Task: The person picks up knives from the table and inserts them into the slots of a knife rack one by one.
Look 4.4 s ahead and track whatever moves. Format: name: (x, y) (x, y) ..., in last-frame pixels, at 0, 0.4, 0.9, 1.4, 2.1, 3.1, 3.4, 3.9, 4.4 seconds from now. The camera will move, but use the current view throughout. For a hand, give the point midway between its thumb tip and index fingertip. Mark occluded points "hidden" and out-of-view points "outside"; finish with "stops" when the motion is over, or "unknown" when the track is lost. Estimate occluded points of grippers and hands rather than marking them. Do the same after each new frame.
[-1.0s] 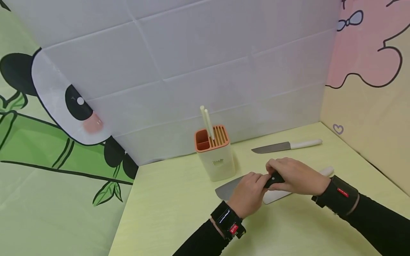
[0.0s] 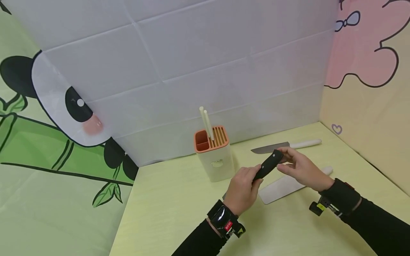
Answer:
black-handled knife: (254, 176) (255, 176) (257, 175) (259, 175) (268, 162) (242, 111) (234, 106) (224, 104) (218, 112)
left hand: (256, 172) (257, 168) (258, 167) (259, 167) (223, 157) stops
right hand: (269, 160) (262, 160) (259, 162) (258, 161) (265, 144) (239, 92) (230, 87) (220, 86) (213, 92)

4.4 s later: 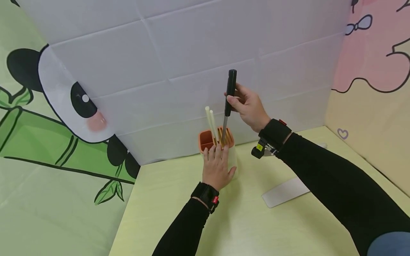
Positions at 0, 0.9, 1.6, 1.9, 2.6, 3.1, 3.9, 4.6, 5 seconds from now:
black-handled knife: (227, 111) (222, 115) (220, 119) (220, 122) (220, 127) (220, 130) stops
right hand: (223, 91) (215, 96) (213, 100) (213, 103) (214, 109) (213, 113) (210, 117) (211, 120) (212, 120)

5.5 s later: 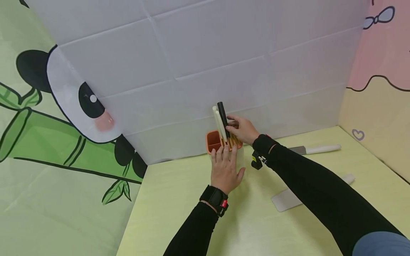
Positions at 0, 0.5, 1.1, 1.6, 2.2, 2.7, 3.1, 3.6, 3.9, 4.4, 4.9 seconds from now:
right hand: (221, 122) (224, 126) (254, 124) (283, 123) (311, 135) (315, 143) (314, 147) (310, 149) (308, 151) (309, 155) (313, 157)

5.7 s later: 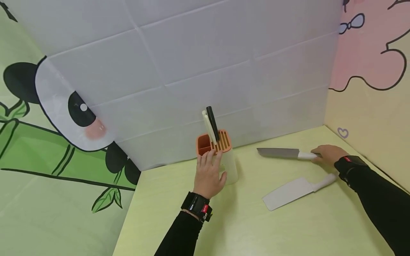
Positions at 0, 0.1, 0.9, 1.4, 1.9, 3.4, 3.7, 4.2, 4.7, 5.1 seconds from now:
white-handled chef's knife with gray blade: (295, 154) (296, 153) (293, 150) (274, 163) (250, 175) (234, 186) (232, 184) (235, 179) (241, 179) (242, 180)
left hand: (217, 161) (217, 161) (217, 176) (233, 188) (252, 192) (245, 186) (241, 184) (240, 179) (243, 177) (244, 176)
right hand: (306, 157) (307, 156) (306, 155) (291, 166) (269, 175) (254, 186) (258, 179) (259, 174) (253, 169) (251, 169)

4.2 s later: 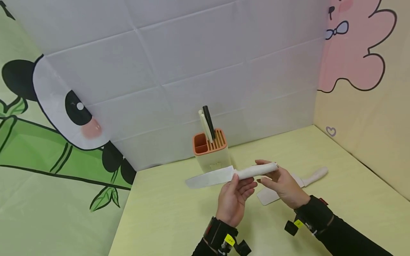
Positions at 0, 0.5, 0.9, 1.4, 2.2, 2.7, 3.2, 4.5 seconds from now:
white-handled chef's knife with gray blade: (231, 174) (237, 173) (238, 174) (243, 167) (250, 149) (247, 134) (235, 114) (213, 107)
left hand: (236, 174) (239, 172) (239, 172) (239, 179) (207, 165) (198, 152) (200, 144) (210, 143)
right hand: (253, 170) (248, 164) (246, 165) (251, 155) (256, 131) (247, 107) (231, 85) (204, 84)

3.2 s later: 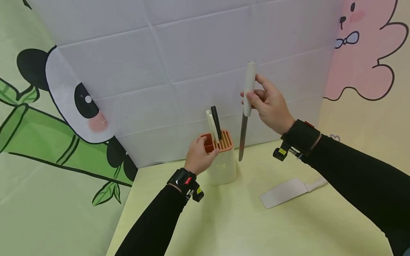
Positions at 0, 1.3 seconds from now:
white-handled chef's knife with gray blade: (247, 114) (223, 107)
left hand: (207, 143) (216, 143)
right hand: (244, 85) (215, 83)

